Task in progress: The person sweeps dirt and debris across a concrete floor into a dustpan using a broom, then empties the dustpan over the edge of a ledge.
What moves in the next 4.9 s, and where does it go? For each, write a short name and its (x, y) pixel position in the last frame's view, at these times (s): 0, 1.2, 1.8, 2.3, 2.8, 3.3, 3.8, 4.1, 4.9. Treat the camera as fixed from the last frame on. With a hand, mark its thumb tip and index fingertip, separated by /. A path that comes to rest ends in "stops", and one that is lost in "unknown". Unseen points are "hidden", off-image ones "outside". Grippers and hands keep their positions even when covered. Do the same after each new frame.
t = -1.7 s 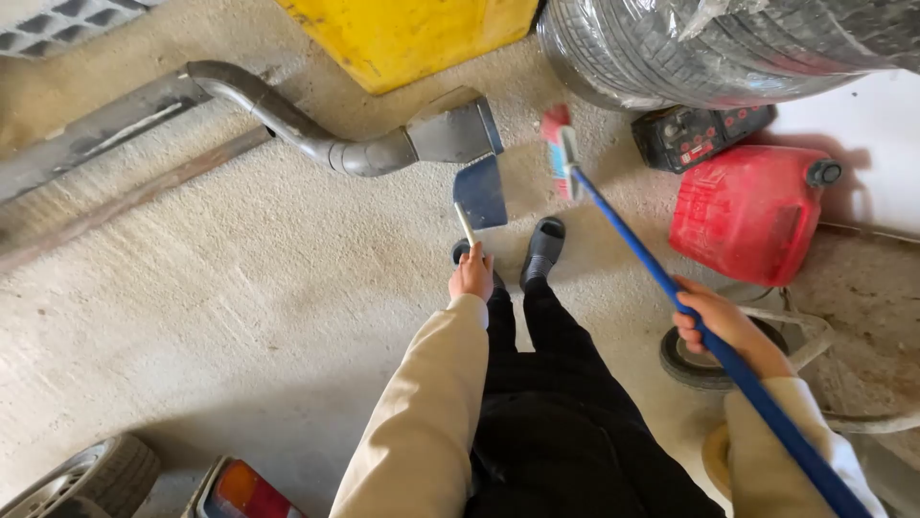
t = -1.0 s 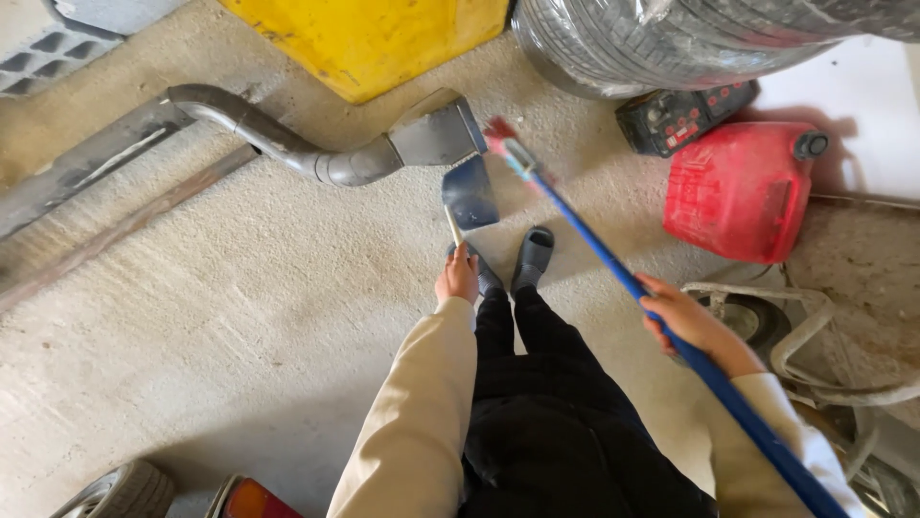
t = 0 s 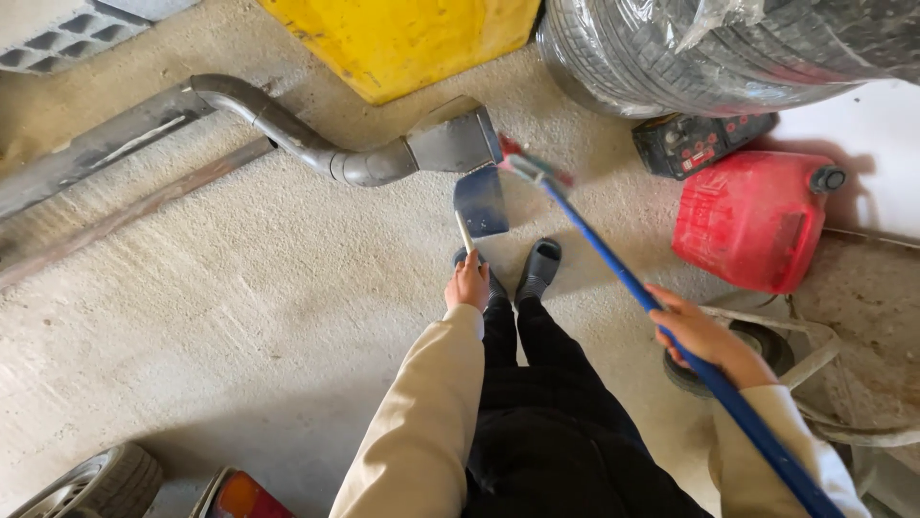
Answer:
blue-handled broom with red bristles: (601, 249) (563, 269) (664, 246) (574, 261) (566, 287) (509, 316) (560, 284) (480, 320) (476, 317)
blue dustpan with long white handle: (480, 204) (474, 210) (470, 216) (451, 231) (443, 235) (435, 255) (413, 258) (408, 267) (403, 266)
left hand: (486, 266)/(477, 254) (488, 265)/(478, 253) (469, 272)/(465, 261) (459, 294)/(452, 282) (456, 295)/(449, 282) (448, 302)/(442, 291) (430, 313)/(425, 302) (431, 314)/(424, 303) (412, 320)/(408, 307)
right hand: (655, 314)/(650, 289) (609, 315)/(602, 294) (715, 300)/(720, 314) (625, 305)/(616, 285) (626, 349)/(619, 324) (567, 369)/(558, 344) (606, 331)/(602, 308) (539, 368)/(529, 344) (543, 373)/(532, 347)

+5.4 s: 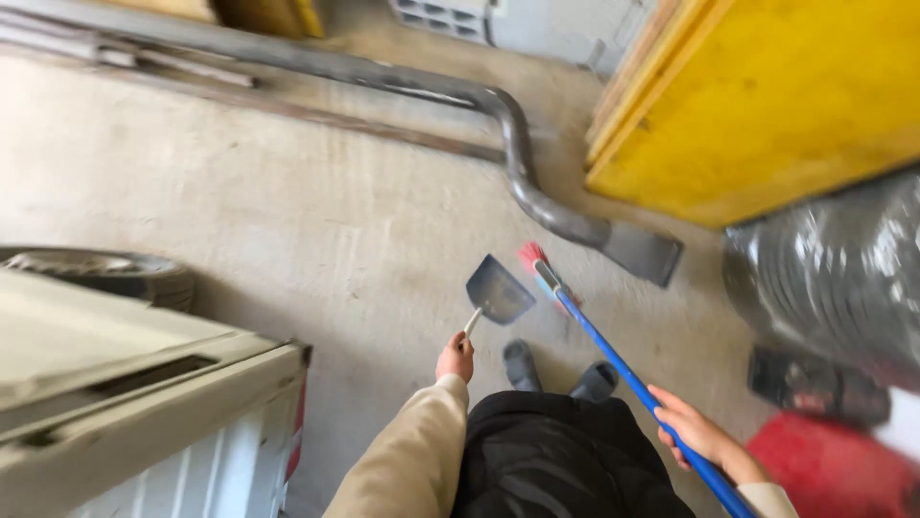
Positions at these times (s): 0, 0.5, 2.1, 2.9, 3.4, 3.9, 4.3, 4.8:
blue-handled broom with red bristles: (608, 353) (528, 239) (236, 65) (66, 16) outside outside outside outside
blue dustpan with long white handle: (497, 292) (406, 252) (149, 160) (33, 140) outside outside outside outside
left hand: (466, 341)/(464, 335) (395, 308)/(397, 304) (161, 210)/(174, 206) (52, 177)/(65, 176) outside outside outside outside
right hand: (658, 410)/(650, 386) (591, 268)/(578, 251) (269, 40)/(268, 46) outside outside outside outside outside

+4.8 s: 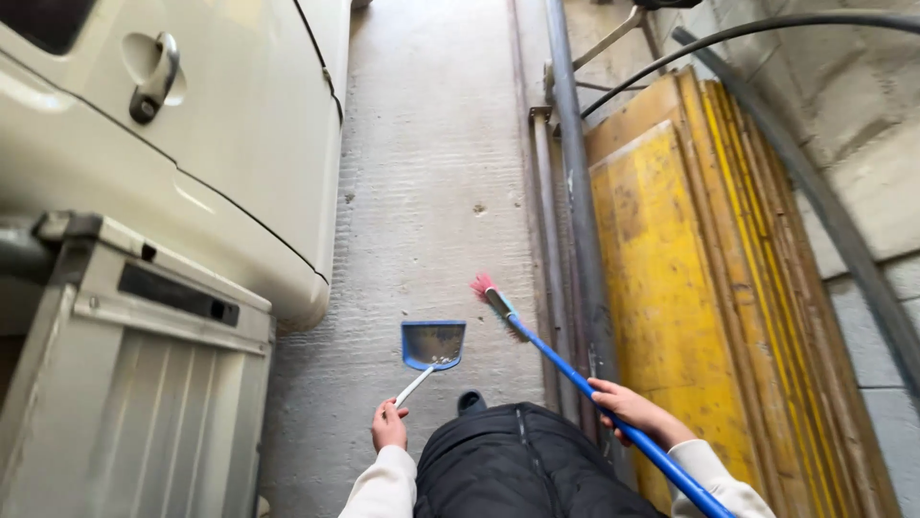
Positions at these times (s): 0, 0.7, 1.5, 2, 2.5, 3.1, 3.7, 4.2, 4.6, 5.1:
blue-handled broom with red bristles: (561, 366) (538, 161) (516, 24) outside outside outside outside outside outside outside
blue dustpan with long white handle: (433, 345) (426, 203) (428, 60) (425, 4) outside outside outside outside outside outside
left hand: (388, 404)/(396, 399) (397, 234)/(402, 239) (403, 80)/(407, 87) (402, 18)/(409, 28) outside outside outside outside outside outside
right hand: (594, 395)/(589, 379) (570, 171)/(564, 174) (542, 29)/(540, 36) outside outside outside outside outside outside outside

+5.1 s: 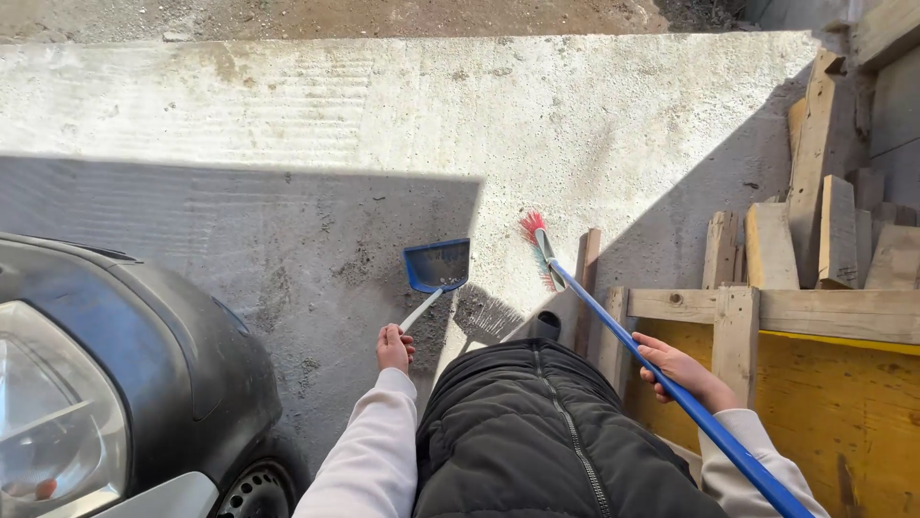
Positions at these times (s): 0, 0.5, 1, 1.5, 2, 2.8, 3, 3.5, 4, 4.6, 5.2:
blue-handled broom with red bristles: (598, 309) (658, 225) (678, 104) (691, 19) outside outside outside outside outside outside outside
blue dustpan with long white handle: (437, 266) (483, 196) (526, 85) (541, 6) outside outside outside outside outside outside (474, 82)
left hand: (393, 328)/(402, 334) (436, 239)/(444, 241) (472, 120)/(475, 124) (507, 43)/(502, 45) outside/(549, 12) outside outside outside outside (565, 10)/(565, 12) (523, 116)/(530, 113)
right hand: (642, 348)/(635, 335) (691, 251)/(682, 247) (708, 126)/(690, 132) (723, 41)/(706, 51) outside outside outside outside outside outside outside

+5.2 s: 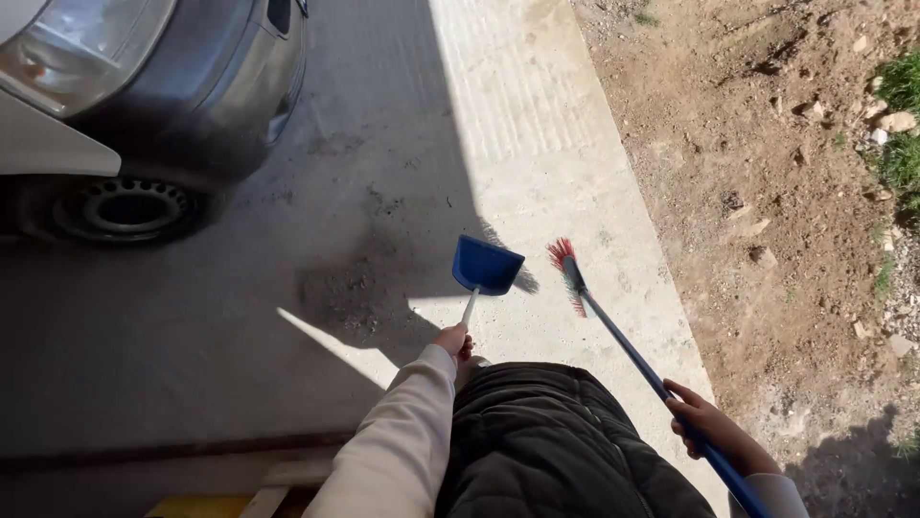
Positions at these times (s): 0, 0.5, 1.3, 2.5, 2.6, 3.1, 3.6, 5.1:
blue-handled broom with red bristles: (630, 350) (502, 286) (381, 229) (279, 255) (289, 256) (296, 251) (290, 275) (255, 270)
blue dustpan with long white handle: (486, 266) (392, 314) (302, 348) (185, 344) (183, 340) (165, 290) (177, 262) (230, 266)
left hand: (464, 327)/(469, 333) (387, 376)/(398, 377) (346, 400)/(355, 396) (175, 415)/(185, 411) (170, 409)/(182, 406) (121, 357)/(136, 354) (119, 313)/(135, 311) (185, 287)/(196, 289)
right hand: (665, 399)/(659, 383) (547, 307)/(545, 299) (413, 216)/(417, 217) (295, 257)/(306, 260) (299, 259)/(317, 254) (304, 255)/(309, 258) (288, 285)/(291, 285) (239, 287)/(264, 286)

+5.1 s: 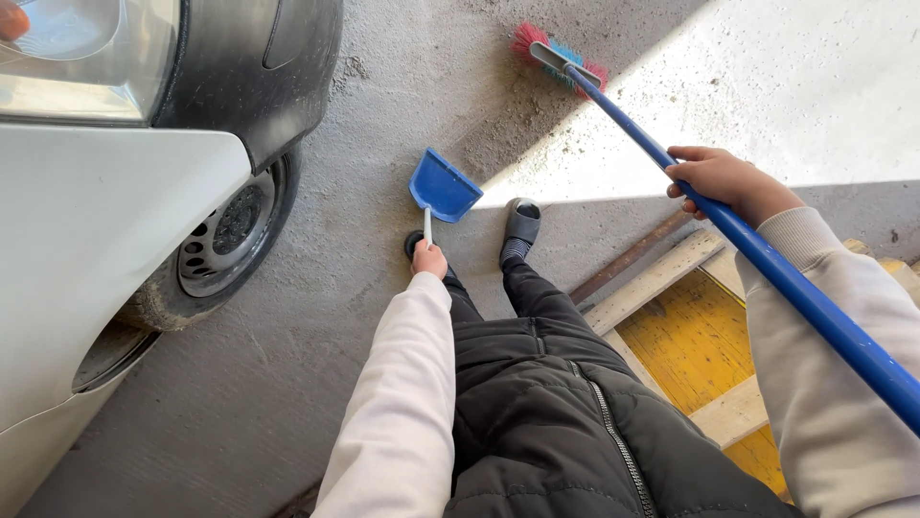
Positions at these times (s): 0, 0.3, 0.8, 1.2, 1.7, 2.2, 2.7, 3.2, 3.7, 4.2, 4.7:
blue-handled broom with red bristles: (643, 140) (618, 149) (556, 209) (512, 249) (476, 284) (470, 293) (499, 266) (473, 294) (472, 296) (509, 286) (612, 314)
blue dustpan with long white handle: (443, 187) (441, 191) (434, 195) (434, 200) (433, 209) (427, 209) (434, 203) (429, 211) (427, 211) (441, 203) (451, 204)
left hand: (428, 244)/(428, 239) (436, 242)/(434, 240) (438, 267)/(430, 252) (429, 265)/(434, 252) (424, 264)/(434, 253) (419, 263)/(430, 252) (428, 271)/(430, 256) (428, 270)/(431, 255) (426, 271)/(430, 256) (431, 271)/(428, 259) (412, 261)/(416, 262)
right hand: (671, 173)/(665, 152) (648, 193)/(648, 172) (578, 255)/(586, 235) (531, 301)/(536, 280) (493, 337)/(497, 315) (495, 358)/(497, 334) (519, 322)/(525, 300) (498, 358)/(502, 334) (494, 356)/(498, 335) (543, 377)/(540, 349) (638, 386)/(631, 355)

